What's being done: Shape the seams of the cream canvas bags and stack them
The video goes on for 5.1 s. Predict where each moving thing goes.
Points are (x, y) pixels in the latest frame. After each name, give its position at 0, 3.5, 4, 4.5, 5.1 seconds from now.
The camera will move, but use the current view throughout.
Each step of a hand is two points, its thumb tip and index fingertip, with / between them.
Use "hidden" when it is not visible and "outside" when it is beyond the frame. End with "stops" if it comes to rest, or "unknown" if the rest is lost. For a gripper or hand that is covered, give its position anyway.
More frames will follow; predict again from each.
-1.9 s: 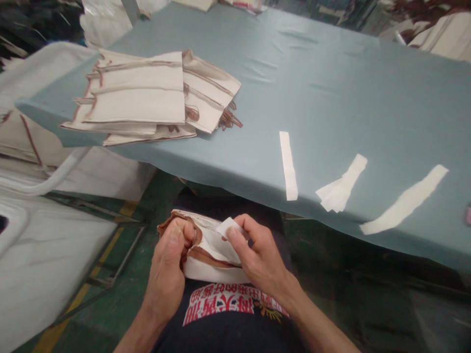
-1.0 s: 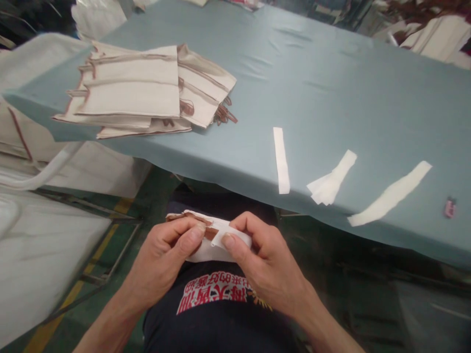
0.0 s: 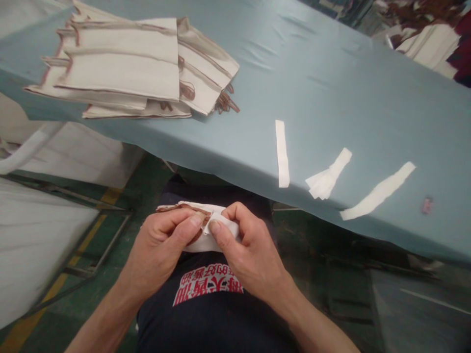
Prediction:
cream canvas bag with brown lining: (200, 230) hidden hidden (52, 322) (209, 268)
white fabric strip: (224, 226) hidden hidden (89, 316) (236, 292)

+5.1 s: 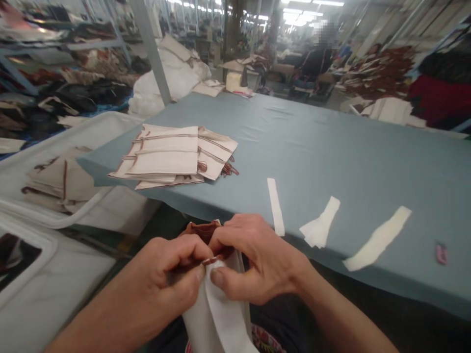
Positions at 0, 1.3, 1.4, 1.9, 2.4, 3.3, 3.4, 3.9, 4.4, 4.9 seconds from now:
cream canvas bag with brown lining: (213, 299) (204, 320) (203, 324) (194, 328) (198, 332) (229, 307) (228, 306) (216, 317) (211, 337) (208, 334)
white fabric strip: (228, 316) (214, 335) (213, 339) (215, 350) outside (231, 319) (229, 318) (220, 329) (215, 345) (212, 346)
left hand: (203, 266)/(205, 285) (188, 281)/(197, 294) (184, 289)/(200, 293) (186, 285)/(183, 305) unknown
right hand: (214, 268)/(218, 266) (202, 284)/(208, 285) (203, 291)/(209, 289) (217, 287)/(212, 298) (214, 295)/(216, 309) (228, 270)/(229, 270) (229, 273)/(227, 266) (217, 265)/(217, 276) (220, 265)/(219, 281) (219, 269)/(216, 284)

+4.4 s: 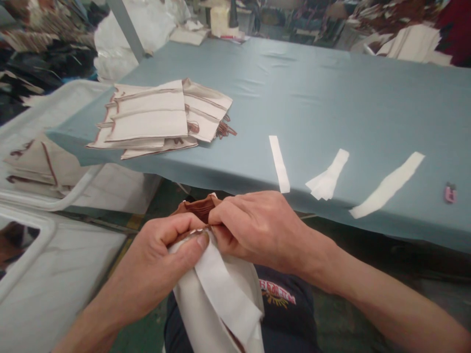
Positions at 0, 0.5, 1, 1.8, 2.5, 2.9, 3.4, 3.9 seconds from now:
cream canvas bag with brown lining: (217, 282) (214, 281) (211, 270) (209, 261) (213, 274) (219, 273) (227, 260) (211, 267)
white fabric strip: (223, 289) (220, 290) (217, 278) (219, 280) (218, 295) (224, 293) (231, 274) (217, 285)
right hand: (220, 215)/(221, 232) (220, 220)/(219, 235) (220, 217)/(218, 234) (206, 214)/(212, 232) (196, 257)/(221, 251) (209, 246)/(229, 257) (227, 246)/(233, 254) (220, 255)/(221, 265)

